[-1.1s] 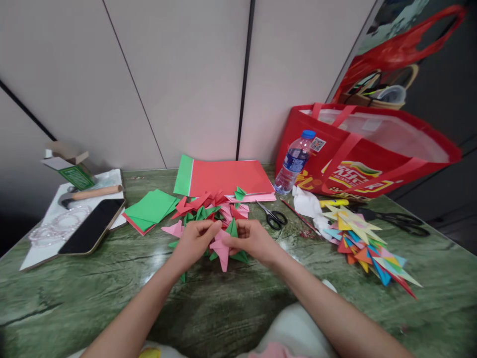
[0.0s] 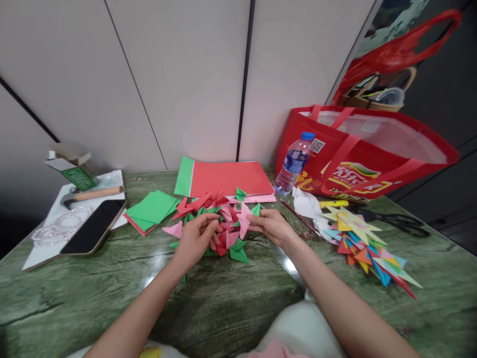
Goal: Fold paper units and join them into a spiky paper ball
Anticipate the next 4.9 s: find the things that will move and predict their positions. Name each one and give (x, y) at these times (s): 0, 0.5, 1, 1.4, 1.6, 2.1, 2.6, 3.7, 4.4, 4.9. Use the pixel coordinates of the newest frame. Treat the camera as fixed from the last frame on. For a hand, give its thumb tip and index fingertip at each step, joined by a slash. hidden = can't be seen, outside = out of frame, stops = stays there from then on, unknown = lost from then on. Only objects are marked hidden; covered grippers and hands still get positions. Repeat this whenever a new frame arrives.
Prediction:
pink and green joined paper units: (247, 217) (244, 219) (241, 219) (248, 217) (235, 230) (234, 237) (231, 204) (235, 218) (232, 219) (228, 218)
red folded paper unit: (222, 228) (224, 220) (217, 227) (213, 223) (215, 222) (214, 226) (206, 217) (221, 232) (221, 234) (222, 237)
left hand: (221, 222)/(221, 219) (217, 213)/(224, 227) (222, 228)/(219, 220) (215, 220)/(214, 209) (218, 221)/(221, 212) (220, 221)/(220, 212) (213, 217)/(206, 211) (223, 225)/(219, 230) (224, 227)/(217, 217) (225, 226)/(222, 220)
right hand: (245, 217)/(248, 218) (246, 221)/(244, 217) (242, 219)/(239, 218) (249, 216)/(249, 217) (238, 228)/(238, 230) (237, 236)/(233, 236) (230, 203)/(236, 204) (233, 218)/(235, 211) (229, 223)/(231, 218) (230, 222)/(229, 217)

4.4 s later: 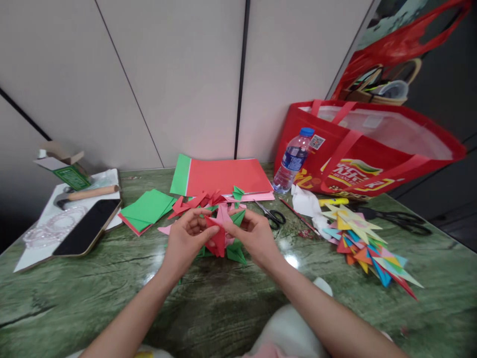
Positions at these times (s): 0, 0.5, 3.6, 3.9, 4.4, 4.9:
red folded paper unit: (216, 236) (217, 239) (223, 224) (222, 223) (221, 223) (219, 228)

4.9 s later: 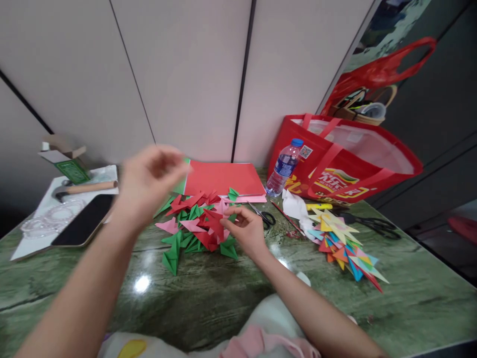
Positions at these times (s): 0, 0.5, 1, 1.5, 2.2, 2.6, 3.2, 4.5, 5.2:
red folded paper unit: (215, 223) (213, 229) (212, 232) stops
left hand: (201, 188)/(194, 177) (210, 218)/(211, 216) (212, 218)/(209, 222) (211, 221)/(211, 218) (212, 221)/(211, 216) (212, 221)/(210, 218) (214, 222)/(209, 221) stops
right hand: (222, 220)/(225, 214) (218, 222)/(221, 217) (218, 223)/(218, 220) (219, 222)/(218, 219) (222, 221)/(219, 218) (221, 222)/(218, 219) (217, 228)/(217, 221) (219, 226)/(218, 221) (222, 223)/(221, 221)

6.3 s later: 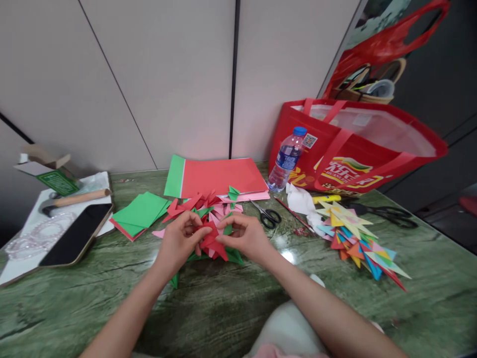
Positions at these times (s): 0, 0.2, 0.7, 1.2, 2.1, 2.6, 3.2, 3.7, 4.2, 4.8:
pink and green joined paper units: (221, 225) (221, 224) (220, 226) (218, 229) (221, 234) (228, 226) (225, 232) (228, 228) (228, 238) (233, 228)
red folded paper unit: (213, 240) (214, 241) (213, 243) (215, 245) (211, 251) (213, 236) (210, 241) (215, 234) (217, 234) (226, 216)
left hand: (212, 229)/(200, 229) (212, 229)/(209, 227) (212, 232)/(213, 234) (214, 233)/(213, 241) (212, 232)/(207, 226) (219, 229)/(213, 237) (218, 234)/(214, 241) (218, 230)/(217, 234) (217, 236)/(211, 247) (189, 216)/(188, 212)
right hand: (217, 238)/(217, 230) (217, 237)/(219, 230) (216, 237)/(218, 233) (218, 238)/(218, 237) (215, 248)/(220, 232) (217, 236)/(223, 223) (214, 246)/(214, 236) (216, 237)/(218, 231) (215, 246)/(217, 236) (227, 220)/(230, 215)

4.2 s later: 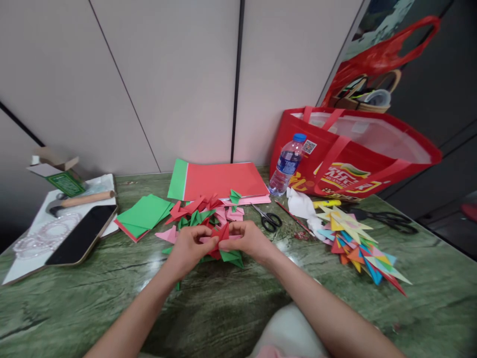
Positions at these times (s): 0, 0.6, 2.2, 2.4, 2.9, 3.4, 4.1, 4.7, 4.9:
pink and green joined paper units: (230, 240) (236, 230) (234, 233) stops
red folded paper unit: (221, 236) (229, 218) (228, 220) (227, 220) (224, 227) (227, 225) (230, 220) (229, 219) (226, 222)
green folded paper unit: (200, 217) (200, 217) (200, 217) (200, 218) (191, 216) (208, 231) (218, 234) (213, 229) (208, 230)
left hand: (220, 238)/(215, 248) (193, 217)/(191, 214) (189, 224)/(201, 206) (191, 222)/(201, 215) (192, 210)/(186, 217) (218, 229)/(216, 225) (218, 228)/(222, 236) (214, 220)/(226, 224) (215, 225)/(218, 214)
right hand: (219, 247)/(220, 237) (230, 222)/(232, 217) (229, 223)/(231, 219) (228, 225)/(230, 219) (226, 231)/(226, 224) (232, 229)/(228, 222) stops

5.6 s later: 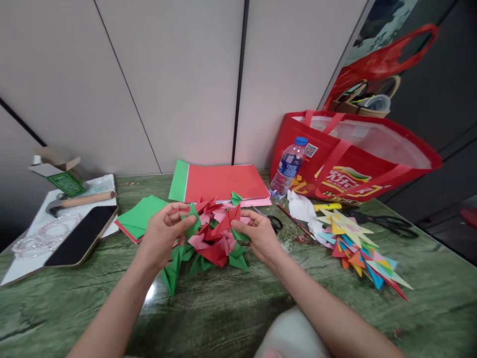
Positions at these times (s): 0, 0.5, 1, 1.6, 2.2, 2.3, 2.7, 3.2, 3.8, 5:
pink and green joined paper units: (238, 228) (235, 233) (233, 234) stops
red folded paper unit: (228, 220) (225, 223) (222, 226) stops
green folded paper unit: (192, 221) (208, 233) (209, 235) (209, 237) (213, 240) stops
left hand: (199, 218)/(191, 210) (214, 230)/(206, 228) (213, 229)/(204, 229) (214, 231)/(204, 229) (218, 231)/(206, 232) (219, 232)/(206, 231) (219, 231)/(207, 228) (217, 231)/(206, 233) (219, 232)/(208, 230) (217, 232)/(212, 223)
right hand: (230, 223)/(233, 216) (225, 230)/(232, 224) (225, 231)/(228, 230) (223, 234)/(226, 233) (221, 238)/(225, 235) (221, 238)/(225, 235) (225, 236)/(222, 232) (225, 237)/(222, 233) (227, 237)/(221, 229) (226, 238)/(220, 228)

